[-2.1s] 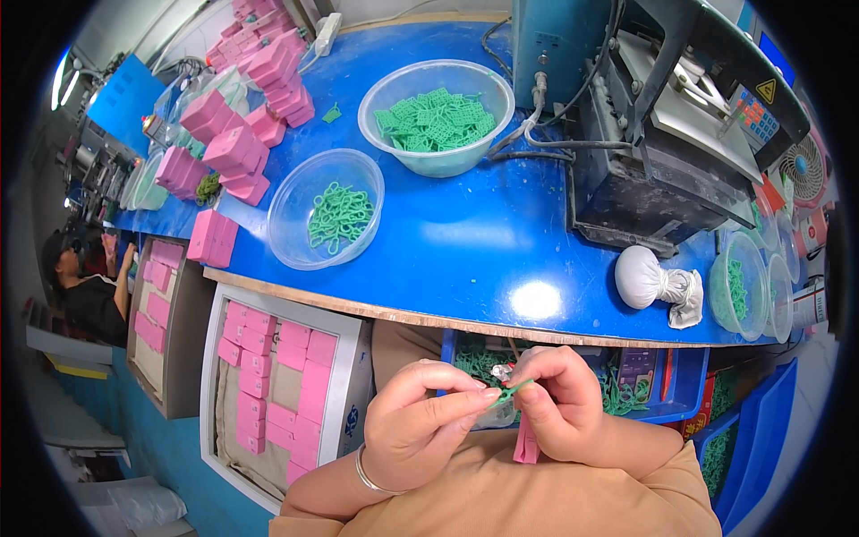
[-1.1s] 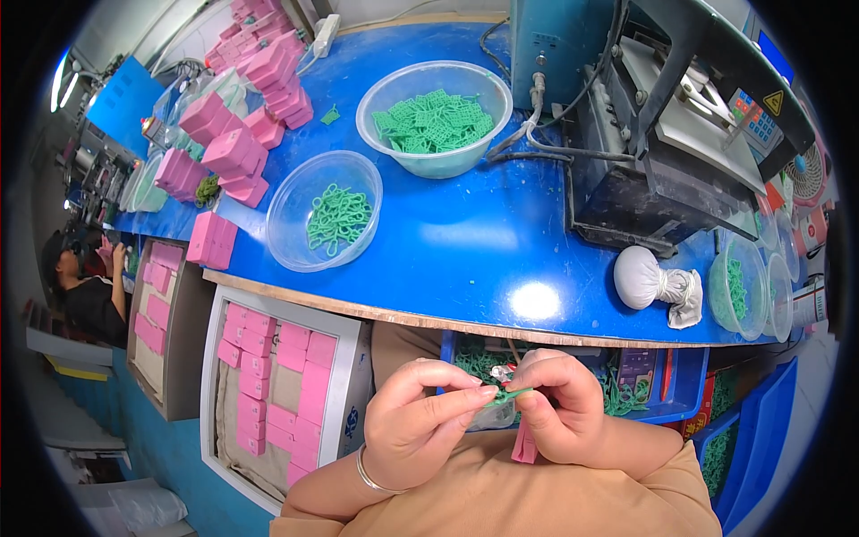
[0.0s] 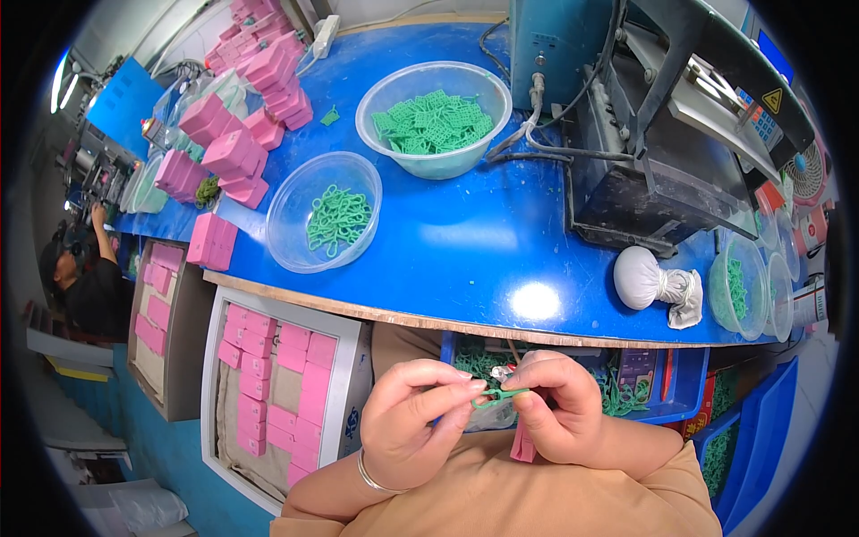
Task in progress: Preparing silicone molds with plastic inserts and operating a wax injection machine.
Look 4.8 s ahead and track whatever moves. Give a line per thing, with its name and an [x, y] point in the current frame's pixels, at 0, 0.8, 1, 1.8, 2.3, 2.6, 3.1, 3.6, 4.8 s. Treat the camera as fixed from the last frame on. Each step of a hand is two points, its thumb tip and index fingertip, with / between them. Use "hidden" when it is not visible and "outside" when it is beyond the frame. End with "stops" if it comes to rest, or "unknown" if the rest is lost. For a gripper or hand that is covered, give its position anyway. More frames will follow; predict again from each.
pink silicone mold: [523, 444] [522, 444] [521, 444] [519, 443] [546, 411] [485, 395] [488, 332] [493, 350] [518, 341]
white cloth powder pouch: [654, 282] [654, 282] [654, 282] [654, 282] [654, 282] [654, 282] [654, 282] [637, 306] [661, 291]
left hand: [468, 399]/[476, 384] [470, 399]/[474, 388] [471, 398]/[470, 389] [468, 405]/[475, 392] [484, 413]/[492, 339] [505, 422]/[498, 357] [392, 262]/[486, 285] [416, 284]/[508, 315] [484, 316]/[541, 320]
right hand: [510, 400]/[510, 383] [509, 399]/[509, 389] [507, 403]/[509, 391] [507, 401]/[508, 385] [551, 325]/[511, 368] [532, 410]/[509, 344] [521, 416]/[517, 394] [647, 344]/[661, 312] [604, 381]/[633, 330]

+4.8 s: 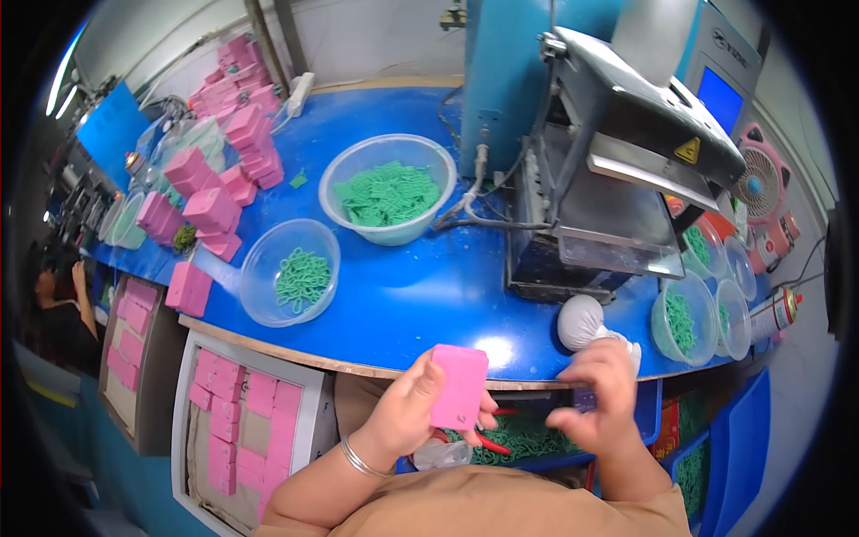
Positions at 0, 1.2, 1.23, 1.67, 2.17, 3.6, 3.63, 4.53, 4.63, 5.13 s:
pink silicone mold: [458, 387] [427, 399] [417, 391] [530, 395] [513, 376] [618, 173] [616, 170] hidden hidden hidden
pink silicone mold: hidden [612, 197] [616, 206] [531, 257] [420, 318] [426, 351] [428, 350] [227, 404] [231, 418] [256, 420]
clear acrylic plate: [620, 231] [615, 275] [619, 293] [543, 429] [509, 385] [615, 227] [617, 222] [615, 233] stops
left hand: [425, 366]/[480, 368] [444, 446]/[441, 352] [430, 439]/[426, 344] [525, 435]/[540, 349] [506, 418]/[516, 372] [442, 375]/[406, 305] [444, 375]/[407, 304] [250, 413]/[212, 400] [253, 426]/[223, 413] [251, 453]/[240, 445]
right hand: [542, 417]/[568, 372] [667, 303]/[622, 323] [663, 329]/[617, 350] [576, 464]/[539, 415] [539, 444]/[511, 407] [694, 271]/[659, 251] [691, 267]/[660, 251] [703, 259]/[686, 255] [696, 258]/[680, 256] [702, 252]/[684, 244]

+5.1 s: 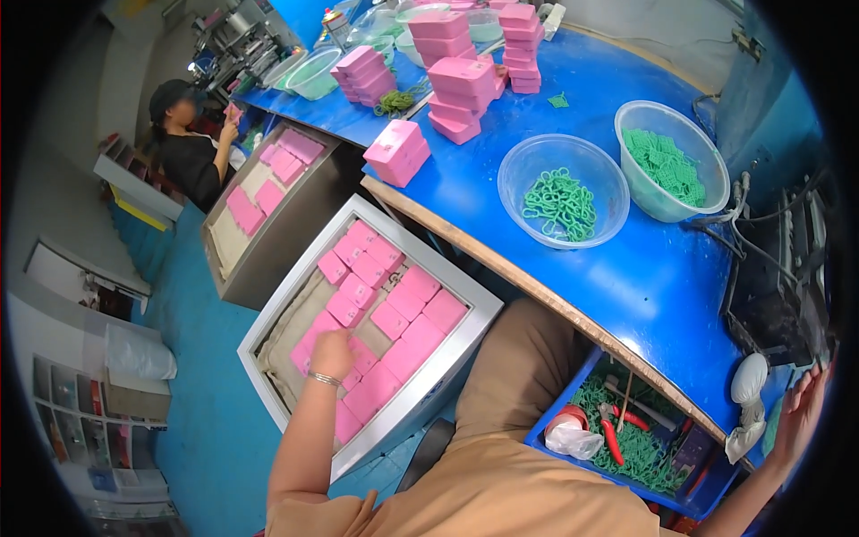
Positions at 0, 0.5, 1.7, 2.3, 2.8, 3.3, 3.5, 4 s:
pink silicone mold: [360, 354] [527, 377] [659, 385] [664, 376] [658, 378] [639, 467] [632, 468] [624, 451]
green wax loop piece: hidden hidden hidden [651, 373] [644, 374] [635, 373] [630, 387] [626, 448]
left hand: [357, 346]/[348, 333] [530, 380]/[542, 346] [631, 400]/[652, 361] [618, 375]/[632, 358] [610, 374]/[617, 368] [632, 387]/[635, 380] [634, 400]/[636, 387] [640, 421]/[640, 420]

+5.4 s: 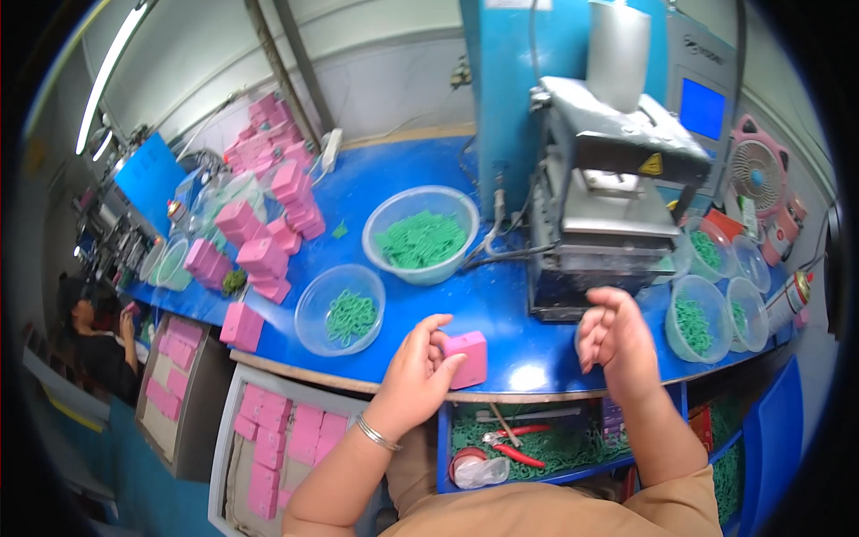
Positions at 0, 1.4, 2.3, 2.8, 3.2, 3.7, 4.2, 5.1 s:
pink silicone mold: [464, 360] [426, 308] [443, 307] [443, 310] [445, 303] [446, 308] [445, 310] [553, 401]
clear acrylic plate: [615, 255] [615, 255] [615, 255] [615, 255] [615, 255] [615, 255] [615, 255] [552, 436]
left hand: [469, 364]/[452, 333] [446, 337]/[421, 283] [462, 329]/[445, 286] [466, 332]/[446, 286] [466, 326]/[446, 285] [467, 332]/[447, 286] [467, 333]/[446, 285] [554, 440]/[555, 366]
right hand: [618, 309]/[593, 296] [626, 236]/[585, 250] [637, 225]/[599, 236] [639, 227]/[602, 239] [639, 222]/[605, 235] [643, 227]/[610, 241] [644, 235]/[612, 250] [574, 478]/[540, 438]

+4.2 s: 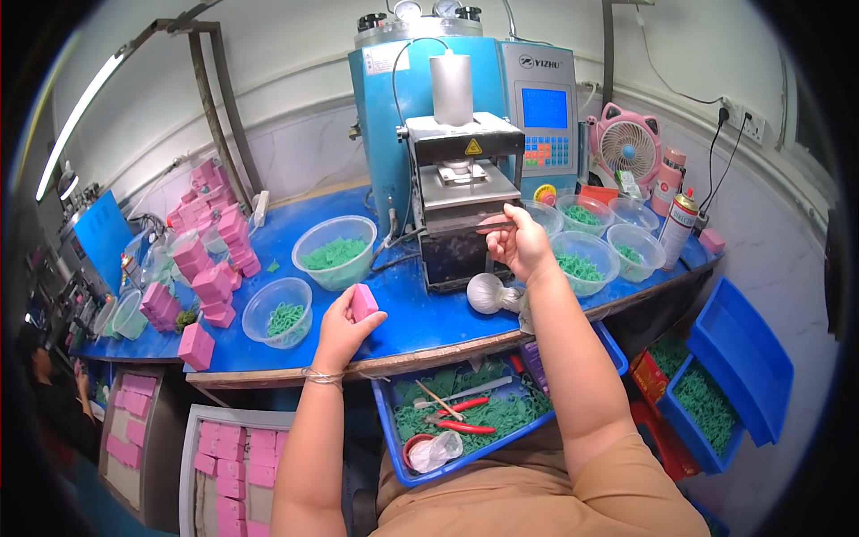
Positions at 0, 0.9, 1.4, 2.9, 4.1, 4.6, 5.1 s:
pink silicone mold: hidden hidden [408, 322] [405, 330] [261, 481] stops
pink silicone mold: [362, 303] [461, 338] [454, 400] [472, 192] hidden hidden hidden
pink silicone mold: hidden hidden hidden hidden [270, 535] [259, 491] [443, 416]
clear acrylic plate: [467, 220] [469, 365] [449, 408] [483, 224] [465, 219] stops
left hand: [383, 316]/[361, 286] [475, 374]/[452, 308] [469, 435]/[457, 391] [417, 348]/[385, 308] [261, 520]/[256, 508] [271, 508]/[254, 482] [452, 436]/[450, 396]
right hand: [506, 206]/[483, 224] [508, 402]/[467, 383] [490, 465]/[455, 436] [539, 229]/[495, 224] [548, 197]/[537, 204] [540, 256]/[533, 284] [436, 427]/[450, 409]

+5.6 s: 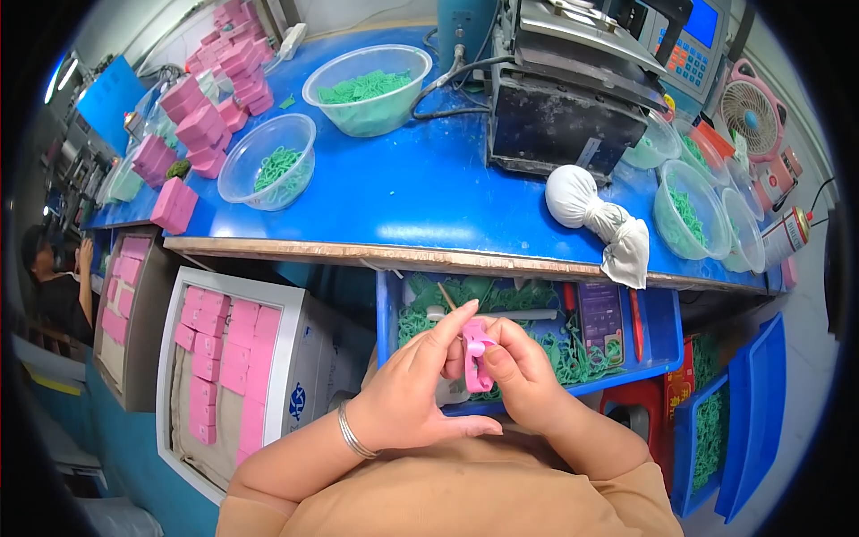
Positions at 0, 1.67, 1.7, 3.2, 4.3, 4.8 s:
pink silicone mold: [476, 354] [450, 366] [450, 365] [474, 446] [482, 463] [482, 463]
green wax loop piece: hidden [434, 367] [436, 366] [430, 360] [441, 389] [440, 394]
left hand: [488, 430]/[474, 308] [426, 372]/[419, 326] [423, 368]/[415, 326] [427, 372]/[436, 359] [438, 407]/[446, 387] [439, 412]/[446, 384]
right hand: [486, 348]/[477, 357] [488, 359]/[496, 348] [486, 359]/[496, 348] [441, 392]/[434, 397] [457, 409]/[449, 403] [454, 411]/[454, 404]

